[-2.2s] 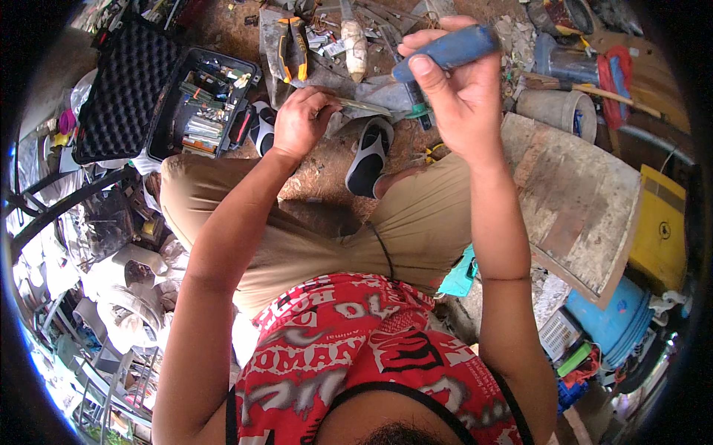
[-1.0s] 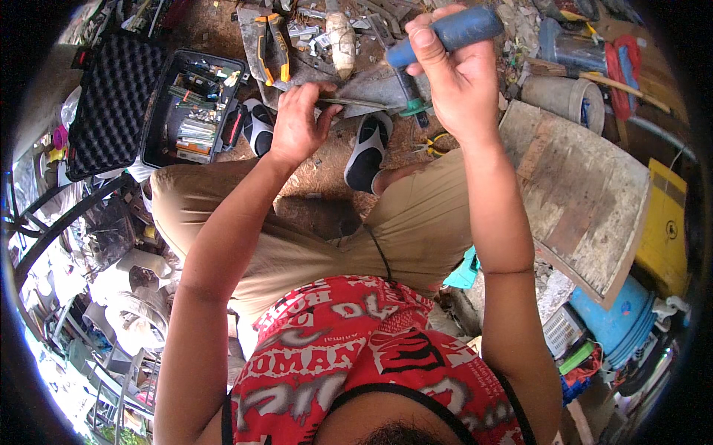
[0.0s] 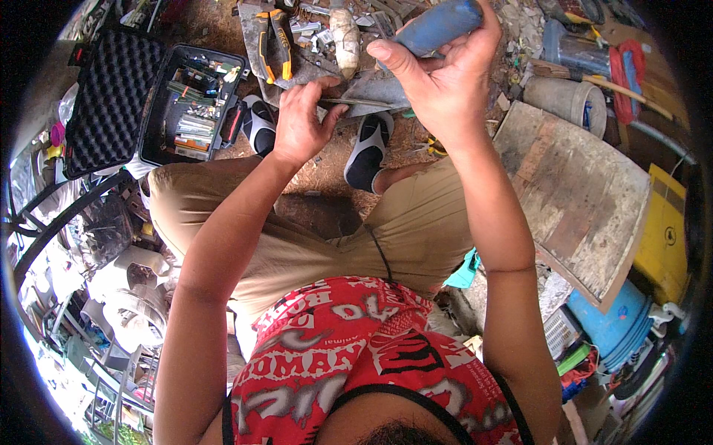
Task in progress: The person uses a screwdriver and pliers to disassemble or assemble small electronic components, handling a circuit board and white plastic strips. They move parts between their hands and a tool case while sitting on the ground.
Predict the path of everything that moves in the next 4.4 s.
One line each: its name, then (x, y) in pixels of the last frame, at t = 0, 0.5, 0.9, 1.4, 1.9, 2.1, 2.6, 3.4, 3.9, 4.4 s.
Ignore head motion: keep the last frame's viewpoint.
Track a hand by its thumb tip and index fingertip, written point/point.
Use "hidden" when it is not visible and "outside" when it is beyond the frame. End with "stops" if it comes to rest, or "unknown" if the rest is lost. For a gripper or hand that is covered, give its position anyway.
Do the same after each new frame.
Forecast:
blue-handled screwdriver: (421, 36) (388, 39) (379, 34) (387, 40) (382, 43) (383, 41) (382, 43) (387, 42) (379, 75) (365, 69)
chisel with green guard: hidden hidden hidden hidden (405, 69) (412, 67) (470, 3) hidden (442, 8) (413, 18)
left hand: (342, 107)/(336, 82) (340, 107)/(337, 83) (350, 101)/(340, 85) (347, 98)/(335, 93) (349, 95)/(334, 96) (348, 97)/(336, 94) (348, 94)/(335, 93) (347, 94)/(335, 94) (349, 97)/(336, 94) (354, 105)/(340, 87)
right hand: (376, 49)/outside (348, 64)/outside (340, 62)/outside (377, 32)/outside (399, 96)/(424, 71) (418, 95)/(424, 87) (527, 113)/(532, 33) unknown

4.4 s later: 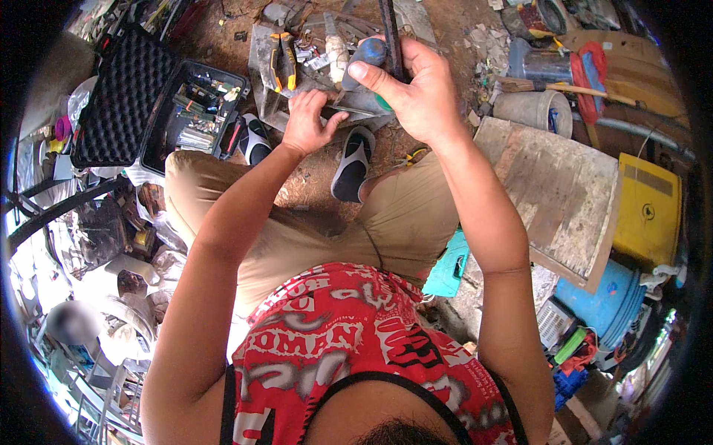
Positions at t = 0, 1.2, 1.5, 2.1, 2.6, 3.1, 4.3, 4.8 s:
blue-handled screwdriver: (362, 65) (367, 67) (352, 58) (443, 31) (377, 49) (381, 59) stops
chisel with green guard: (391, 33) (598, 66) (488, 41) (527, 40) (357, 78) (377, 86) (418, 185) (418, 185)
green RAM circuit board: (348, 110) (349, 111) (347, 111) (347, 116) (345, 114) (341, 118) (319, 167) (317, 183)
silver-white heat spreader strip: (348, 107) (348, 109) (348, 105) (348, 109) (346, 109) (343, 115) (325, 163) (323, 179)
left hand: (344, 114)/(332, 99) (340, 105)/(331, 105) (339, 103)/(328, 105) (340, 112)/(331, 105) (339, 117)/(330, 105) (324, 119)/(325, 114) (327, 188)/(306, 129) (323, 200)/(310, 139)
right hand: (354, 69)/(368, 58) (523, 77)/(538, 33) (445, 87)/(463, 44) (434, 46)/(445, 26) (382, 87)/(368, 58) (377, 110)/(384, 84) (347, 212)/(349, 173) (349, 227)/(343, 198)

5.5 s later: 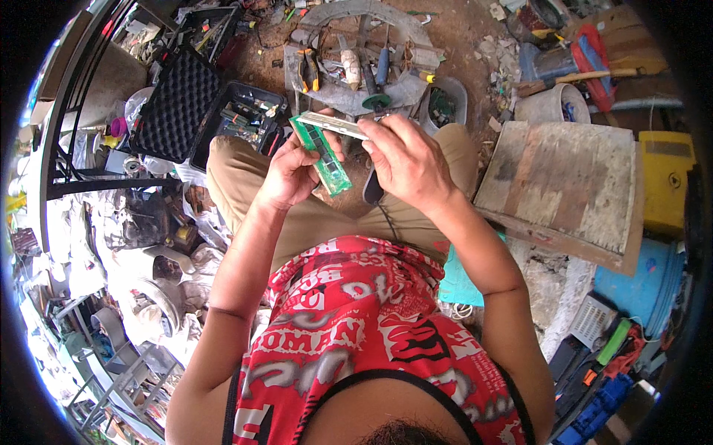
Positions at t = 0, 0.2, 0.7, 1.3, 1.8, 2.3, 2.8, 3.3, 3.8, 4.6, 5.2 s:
green RAM circuit board: (320, 155) (317, 155) (323, 160) (307, 160) (327, 136) (323, 130) (324, 126) (326, 127) (319, 132) (312, 140) (316, 139)
silver-white heat spreader strip: (336, 126) (335, 124) (348, 128) (401, 82) (345, 106) (342, 107) (345, 109) (347, 110) (335, 112) (319, 106) (322, 104)
yellow and black screwdriver: (422, 73) (422, 73) (422, 73) (422, 73) (422, 73) (422, 73) (422, 73) (422, 73) (422, 73) (422, 73) (499, 67)
left hand: (313, 156)/(327, 114) (308, 154)/(323, 111) (328, 133)/(336, 128) (313, 138)/(325, 123) (349, 112)/(348, 110) (353, 118)/(352, 119) (359, 122)/(355, 125) (358, 122)/(355, 127) (346, 126)/(347, 139) (325, 116)/(328, 116) (331, 123)/(332, 113)
right hand: (368, 147)/(366, 128) (368, 145)/(365, 123) (380, 145)/(382, 130) (447, 85)/(431, 97) (394, 124)/(380, 126) (380, 143)/(380, 130) (381, 144)/(383, 132) (377, 144)/(381, 132) (370, 150)/(361, 142) (424, 85)/(448, 68) (500, 61)/(492, 56)

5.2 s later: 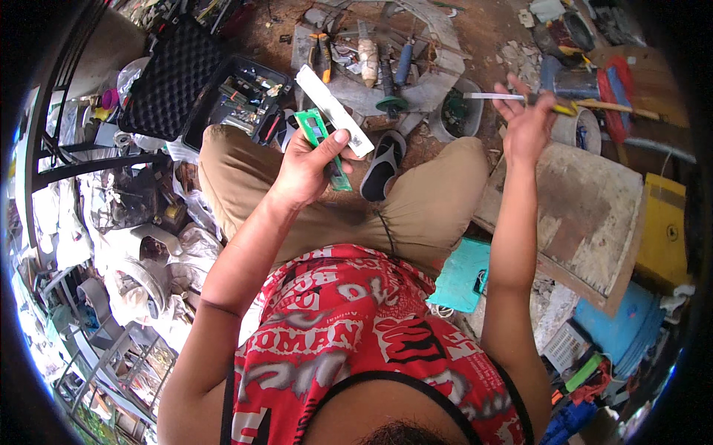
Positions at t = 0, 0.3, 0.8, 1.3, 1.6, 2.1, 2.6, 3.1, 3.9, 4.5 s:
green RAM circuit board: (323, 150) (332, 162) (329, 172) (331, 172) (333, 172) (335, 179) (335, 184) (333, 183) (344, 177) (348, 169)
silver-white heat spreader strip: (334, 110) (342, 123) (342, 131) (348, 137) (347, 139) (344, 146) (342, 145) (336, 154) (353, 147) (365, 131)
yellow and black screwdriver: (537, 102) (467, 186) (462, 247) (518, 185) (517, 200) (514, 214) (515, 202) (514, 220) (532, 202) (533, 217)
left hand: (343, 135)/(344, 121) (356, 155)/(354, 131) (355, 164)/(355, 147) (371, 181)/(365, 154) (376, 181)/(366, 153) (379, 182)/(365, 157) (380, 186)/(366, 155) (380, 184)/(368, 164) (394, 186)/(382, 157) (390, 170)/(380, 151)
right hand: (537, 92)/(528, 82) (458, 204)/(453, 160) (422, 306)/(423, 284) (437, 185)/(465, 170) (435, 190)/(465, 179) (430, 194)/(461, 187) (424, 191)/(443, 182) (419, 200)/(441, 197) (440, 194)/(460, 183) (468, 175)/(470, 161)

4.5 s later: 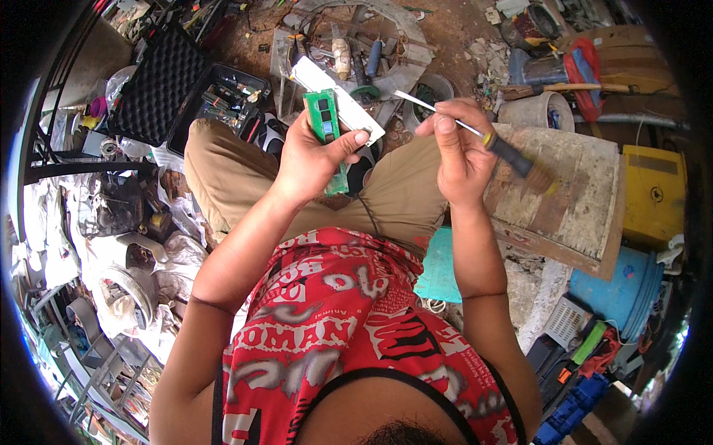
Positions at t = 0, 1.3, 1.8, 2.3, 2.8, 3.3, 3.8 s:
green RAM circuit board: (326, 136) (328, 150) (307, 143) (319, 124) (318, 126) (311, 127) (276, 158)
silver-white heat spreader strip: (340, 101) (353, 120) (327, 115) (335, 98) (334, 98) (326, 92) (377, 61)
yellow and black screwdriver: (501, 149) (415, 214) (491, 185) (461, 127) (507, 137) (399, 94) (427, 65)
left hand: (365, 134)/(354, 119) (355, 138)/(357, 144) (329, 128)/(330, 131) (334, 108)/(334, 109) (335, 107)/(336, 110) (331, 107)/(334, 107) (241, 126)/(287, 116)
right hand: (435, 122)/(435, 110) (400, 159)/(422, 181) (484, 128)/(500, 146) (454, 125)/(461, 124) (498, 116)/(487, 120) (365, 117)/(360, 112) (392, 69)/(389, 75)

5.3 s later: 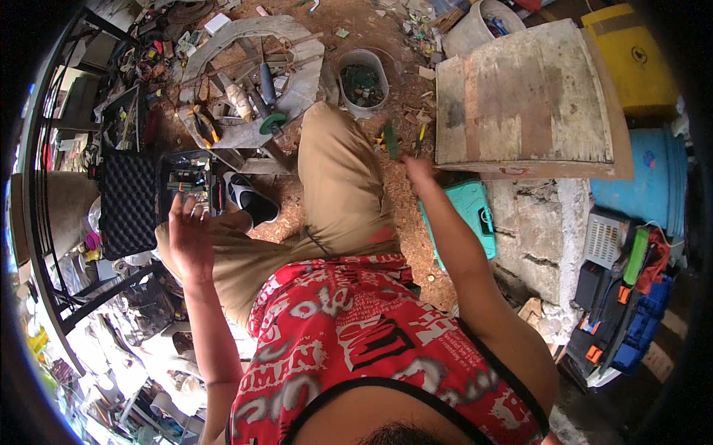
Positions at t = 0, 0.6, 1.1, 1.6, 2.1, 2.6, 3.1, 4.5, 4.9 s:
silver-white heat spreader strip: (182, 201) (163, 251) (203, 258) (206, 258) (204, 260) (210, 263) (210, 263) hidden hidden
yellow and black screwdriver: (419, 142) (410, 70) (309, 30) (317, 46) (304, 54) (296, 71) stops
stack of silver-covered RAM sticks: (196, 211) (196, 211) (196, 211) (196, 211) (196, 211) (196, 211) (200, 213) (180, 104) (187, 104)
left hand: (171, 215)/(180, 193) (135, 256)/(139, 233) (190, 270)/(193, 265) (197, 259)/(200, 254) (203, 260)/(206, 256) (210, 216)/(212, 220) (211, 214)/(211, 227) (198, 120)/(195, 98) (190, 113)/(199, 90)
right hand: (400, 146)/(405, 148) (393, 78)/(408, 92) (314, 34)/(314, 42) (315, 52)/(322, 47) (309, 56)/(314, 50) (339, 69)/(351, 45) (392, 79)/(410, 65) (192, 113)/(199, 108) (203, 96)/(207, 93)

